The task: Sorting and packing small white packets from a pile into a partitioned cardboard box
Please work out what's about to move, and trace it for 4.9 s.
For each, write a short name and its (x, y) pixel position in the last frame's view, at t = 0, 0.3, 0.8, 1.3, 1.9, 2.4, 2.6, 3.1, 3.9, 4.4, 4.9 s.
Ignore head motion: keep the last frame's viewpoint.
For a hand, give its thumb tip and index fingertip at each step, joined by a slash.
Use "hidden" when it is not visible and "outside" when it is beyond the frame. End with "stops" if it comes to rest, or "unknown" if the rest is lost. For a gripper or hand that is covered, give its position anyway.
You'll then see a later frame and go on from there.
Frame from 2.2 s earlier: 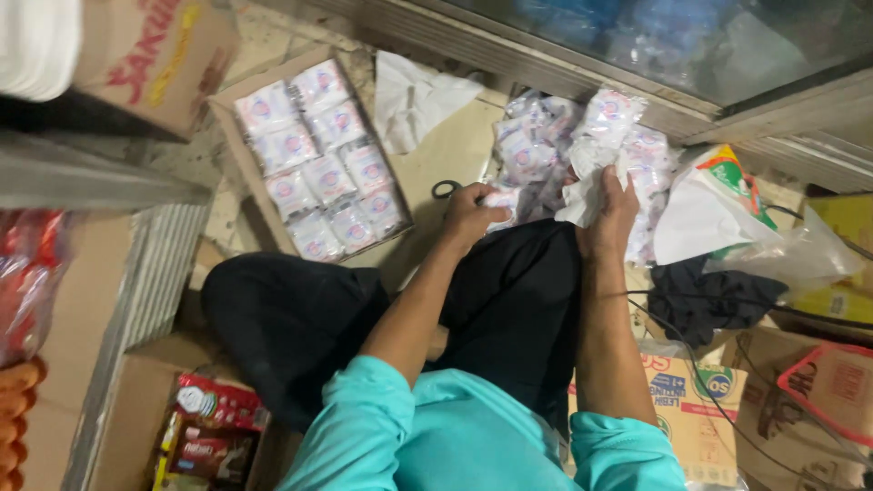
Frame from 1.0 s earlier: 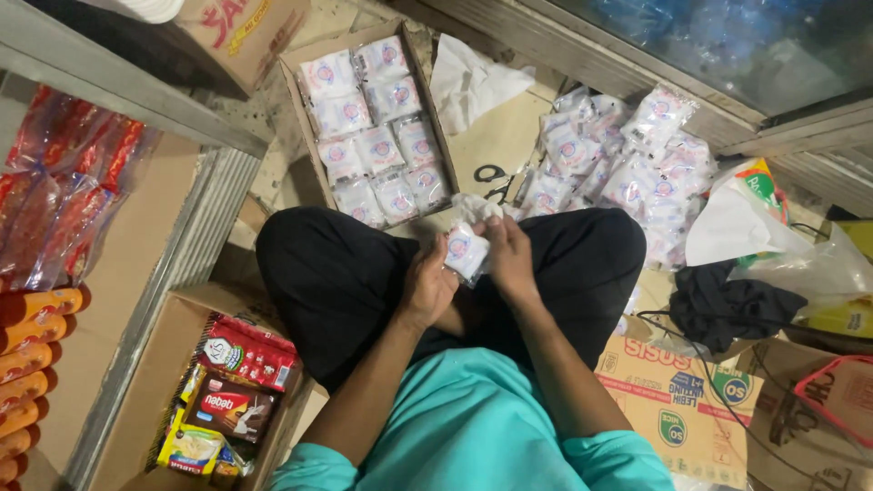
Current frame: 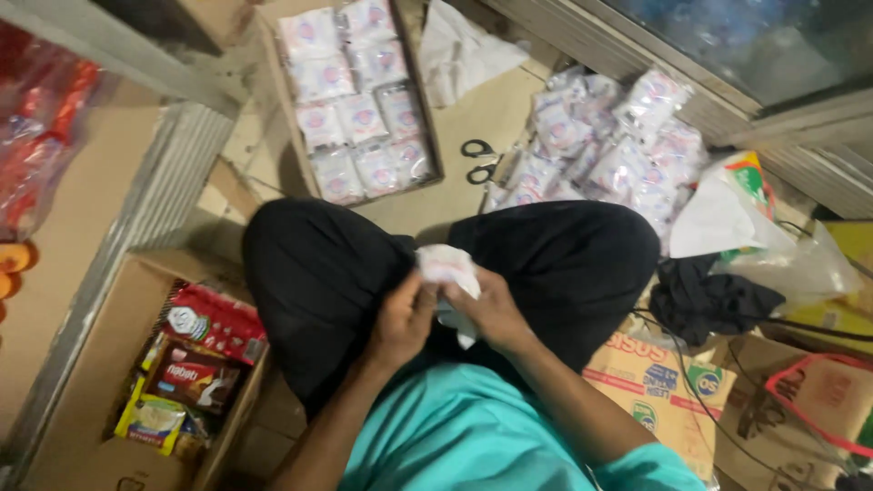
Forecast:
crumpled white wiping tissue: (453, 274) (454, 273) (458, 248) (475, 159) (498, 139) (461, 169) (467, 166) (597, 94) (522, 113) (517, 117) (573, 86)
small white packet with round logo: (436, 266) (418, 286) (413, 266) (428, 150) (455, 119) (420, 152) (414, 149) (360, 117) (362, 117) (270, 13) (274, 7)
left hand: (432, 288)/(446, 288) (441, 298)/(437, 264) (429, 243)/(415, 240) (432, 209)/(410, 179) (429, 180)/(418, 177) (436, 167)/(420, 170) (432, 163)/(417, 165) (380, 127)/(361, 113) (362, 126)/(350, 109) (272, 32)/(252, 28) (317, 49)/(270, 15)
right hand: (437, 286)/(447, 290) (435, 285)/(446, 283) (436, 269)/(444, 253) (449, 165)/(454, 160) (473, 134)/(483, 135) (441, 178)/(447, 171) (441, 170)/(451, 158) (560, 95)/(569, 99) (490, 124)/(500, 118) (494, 136)/(501, 127) (553, 96)/(555, 91)

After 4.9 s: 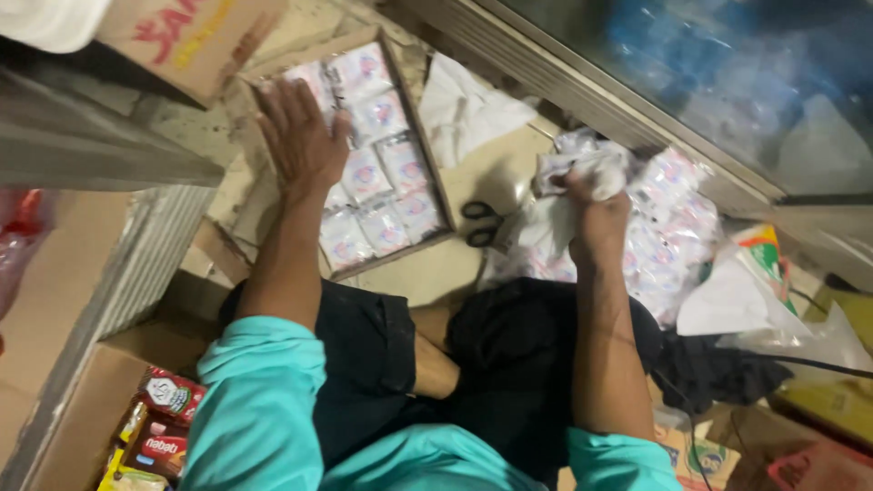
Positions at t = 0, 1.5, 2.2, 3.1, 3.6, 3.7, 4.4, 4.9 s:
crumpled white wiping tissue: (593, 170) (486, 219) (417, 292) (434, 296) (436, 287) (443, 282) (394, 299) (461, 267)
small white packet with round logo: hidden (446, 269) (407, 311) (420, 327) (406, 301) (406, 302) (381, 316) (417, 304)
left hand: (342, 115)/(299, 82) (436, 249)/(445, 248) (405, 281)/(426, 282) (422, 314)/(410, 262) (406, 283)/(396, 250) (417, 294)/(393, 256) (411, 295)/(414, 289) (427, 290)/(410, 270)
right hand: (573, 178)/(576, 173) (476, 266)/(470, 261) (412, 314)/(406, 269) (430, 308)/(409, 296) (413, 324)/(417, 308) (427, 314)/(430, 304) (403, 318)/(392, 278) (438, 280)/(455, 277)

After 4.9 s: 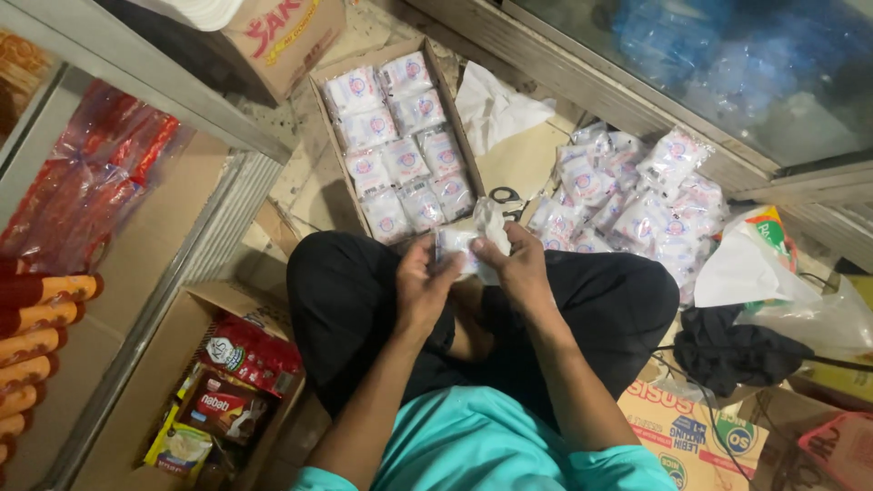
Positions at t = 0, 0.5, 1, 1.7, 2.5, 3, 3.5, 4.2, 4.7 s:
crumpled white wiping tissue: (491, 229) (470, 162) (591, 152) (643, 189) (628, 193) (628, 183) (483, 225) (501, 218) (477, 249)
small white packet with round logo: (457, 248) (410, 163) (370, 116) (358, 127) stops
small white packet with round logo: hidden hidden hidden hidden (540, 242) (491, 235) (490, 250) (486, 276) (475, 277)
left hand: (460, 254)/(443, 240) (417, 158)/(397, 134) (362, 128)/(354, 107) (396, 134)/(391, 123) (542, 260)/(530, 246) (499, 236)/(490, 228) (478, 239)/(495, 251) (467, 253)/(494, 261) (467, 275)/(473, 263)
right hand: (471, 241)/(486, 240) (450, 178)/(463, 170) (561, 164)/(580, 160) (681, 167)/(664, 171) (608, 187)/(656, 174) (596, 188)/(618, 172) (490, 232)/(490, 201) (519, 218)/(503, 228) (481, 263)/(462, 252)

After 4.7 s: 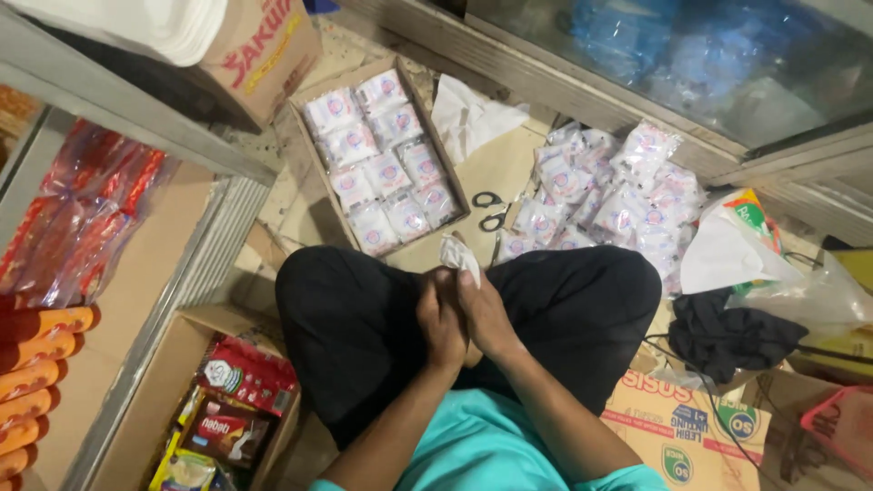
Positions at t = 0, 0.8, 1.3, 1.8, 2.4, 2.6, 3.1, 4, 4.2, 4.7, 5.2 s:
crumpled white wiping tissue: (461, 256) (471, 264) (489, 270) (478, 257) (447, 214) (464, 182) (516, 164) (609, 189) (611, 168) (557, 165) (574, 167)
small white packet with round logo: (460, 283) (440, 285) (457, 295) (456, 286) (412, 227) (386, 196) (352, 191) stops
left hand: (454, 282)/(460, 270) (458, 278)/(425, 262) (465, 305)/(450, 307) (448, 283)/(439, 262) (421, 240)/(404, 204) (386, 206)/(378, 172) (360, 207)/(358, 187) (503, 243)/(505, 232) (535, 238)/(537, 233) (531, 220)/(530, 214) (513, 226)/(514, 214)
right hand: (465, 268)/(448, 260) (450, 277)/(451, 272) (453, 293)/(470, 291) (454, 292)/(465, 281) (420, 252)/(432, 235) (438, 208)/(446, 194) (485, 184)/(498, 172) (620, 179)/(629, 167) (595, 181)/(616, 167) (562, 161)/(569, 166) (583, 169)/(588, 168)

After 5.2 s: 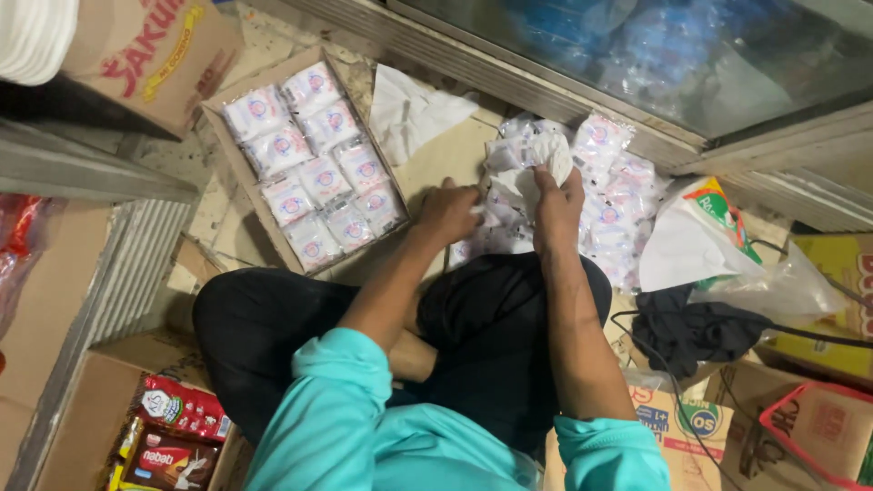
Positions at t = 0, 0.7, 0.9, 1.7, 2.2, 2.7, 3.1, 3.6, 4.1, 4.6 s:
crumpled white wiping tissue: (532, 162) (402, 231) (378, 262) (458, 225) (394, 264) (419, 272) (372, 288) (440, 256) (451, 266) (448, 247)
small white packet with round logo: (480, 213) (397, 247) (373, 269) (407, 273) (398, 280) (395, 278) (401, 282) (408, 287) (407, 290) (410, 295)
left hand: (476, 219)/(476, 207) (393, 237)/(408, 240) (359, 242)/(379, 239) (384, 269)/(400, 247) (392, 292)/(409, 276) (389, 273)/(351, 253) (396, 294)/(402, 267) (375, 301)/(399, 287) (399, 291)/(393, 286) (402, 296)/(395, 293)
right hand: (541, 166)/(547, 162) (395, 268)/(407, 224) (373, 316)/(371, 264) (455, 256)/(447, 233) (416, 266)/(408, 236) (409, 284)/(404, 292) (378, 304)/(367, 259) (447, 240)/(437, 234) (428, 272)/(434, 264) (441, 247)/(427, 247)

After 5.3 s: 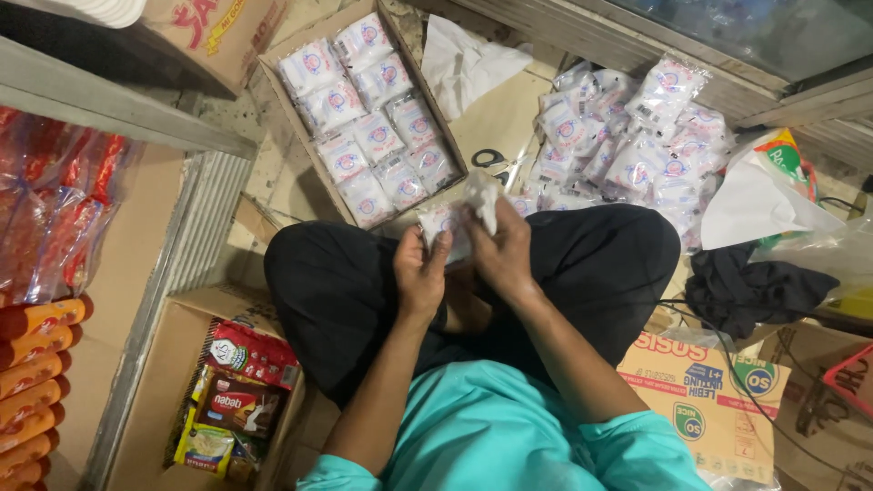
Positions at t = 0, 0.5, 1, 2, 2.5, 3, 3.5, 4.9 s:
crumpled white wiping tissue: (482, 200) (476, 201) (474, 189) (558, 139) (552, 135) (612, 125) (567, 125) (416, 236)
small white packet with round logo: (445, 229) (451, 229) (451, 224) (421, 136) (411, 123) stops
small white packet with round logo: hidden hidden hidden hidden hidden (522, 211) (525, 199) (404, 241)
left hand: (449, 233)/(442, 235) (447, 220)/(443, 217) (451, 233)/(440, 199) (426, 152)/(401, 117) (428, 150)/(419, 128) (513, 214)/(503, 208) (519, 216)/(507, 200) (397, 226)/(432, 216)
right hand: (461, 214)/(468, 217) (450, 211)/(464, 214) (453, 206)/(458, 199) (541, 161)/(576, 131) (530, 157)/(544, 150) (581, 143)/(603, 115) (544, 162)/(573, 133) (419, 262)/(414, 234)

